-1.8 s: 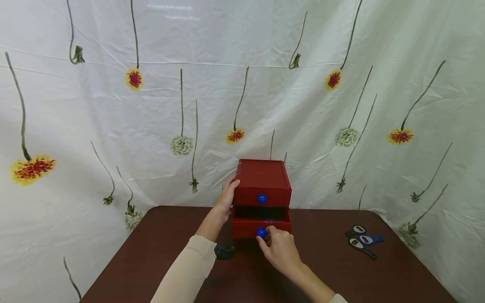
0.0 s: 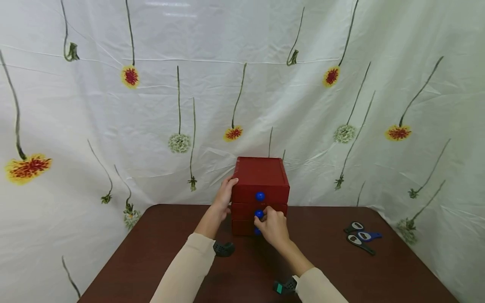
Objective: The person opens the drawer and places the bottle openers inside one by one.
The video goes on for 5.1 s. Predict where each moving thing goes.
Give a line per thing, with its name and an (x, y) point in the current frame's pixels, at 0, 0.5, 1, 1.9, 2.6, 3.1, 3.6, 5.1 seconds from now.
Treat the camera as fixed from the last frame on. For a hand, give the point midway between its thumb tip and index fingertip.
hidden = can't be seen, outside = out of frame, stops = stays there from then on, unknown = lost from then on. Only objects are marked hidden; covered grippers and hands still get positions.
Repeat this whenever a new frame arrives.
red bottom drawer with blue knob: (257, 229) (257, 229) (257, 229) (258, 228) (259, 230) (259, 233) (259, 235) (260, 245)
right hand: (249, 217) (249, 216) (249, 222) (247, 231) (249, 236) (248, 240) (247, 245) (249, 261)

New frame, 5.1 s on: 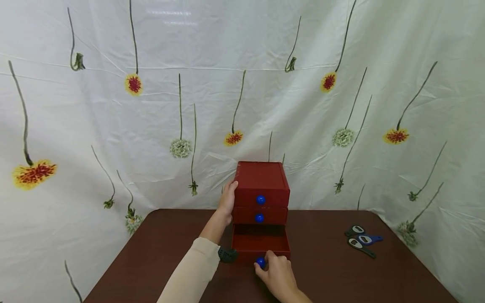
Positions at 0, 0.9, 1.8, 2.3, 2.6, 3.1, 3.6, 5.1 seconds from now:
black bottle opener: (361, 247) (361, 247) (361, 247) (361, 247) (361, 247) (359, 246) (357, 244) (352, 241)
right hand: (250, 265) (250, 280) (270, 246) (294, 233) (307, 233) (330, 233) (344, 239) (339, 238)

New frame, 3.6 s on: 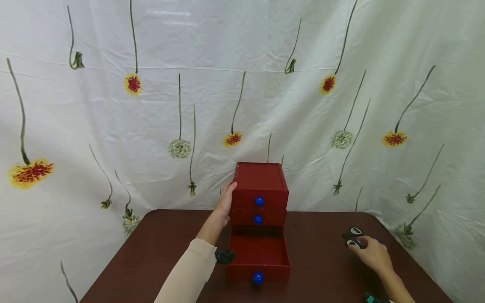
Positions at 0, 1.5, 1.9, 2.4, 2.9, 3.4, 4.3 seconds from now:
black bottle opener: (355, 246) (350, 242) (335, 233) (316, 228) (293, 230) (268, 238) (244, 244)
right hand: (342, 241) (337, 240) (323, 232) (304, 227) (280, 231) (255, 237) (238, 235)

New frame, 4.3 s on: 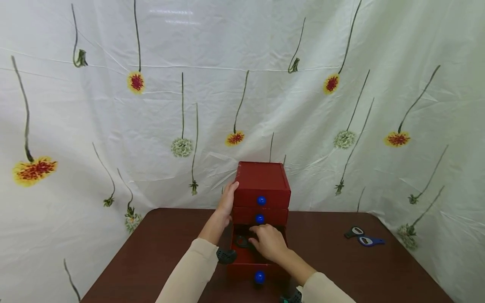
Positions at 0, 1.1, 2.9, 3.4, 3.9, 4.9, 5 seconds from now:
blue bottle opener: (371, 242) (371, 242) (367, 242) (368, 243) (367, 242) (345, 225) (342, 224)
right hand: (240, 235) (275, 228) (352, 237) (353, 239) (353, 238) (331, 224) (328, 224)

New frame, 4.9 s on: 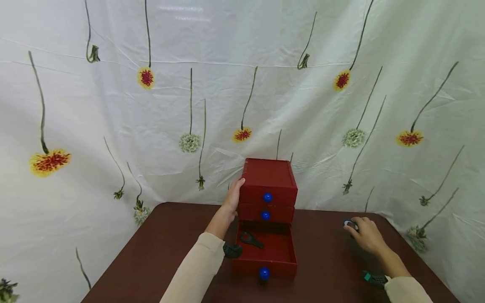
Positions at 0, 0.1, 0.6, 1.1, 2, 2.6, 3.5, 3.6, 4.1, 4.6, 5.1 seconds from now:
blue bottle opener: (352, 225) (349, 224) (333, 222) (313, 222) (275, 231) (270, 240) (274, 241) stops
right hand: (337, 223) (335, 224) (317, 221) (297, 221) (259, 231) (259, 227) (277, 221) (280, 220) (301, 214) (316, 213) (336, 220)

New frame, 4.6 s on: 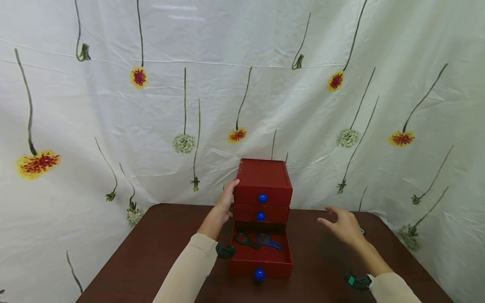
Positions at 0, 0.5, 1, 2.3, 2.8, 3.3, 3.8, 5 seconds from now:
black bottle opener: (361, 231) (359, 232) (357, 232) (360, 235) (357, 230) (334, 218) (319, 215) (295, 226)
right hand: (311, 212) (330, 219) (348, 229) (352, 239) (348, 231) (327, 219) (312, 217) (286, 228)

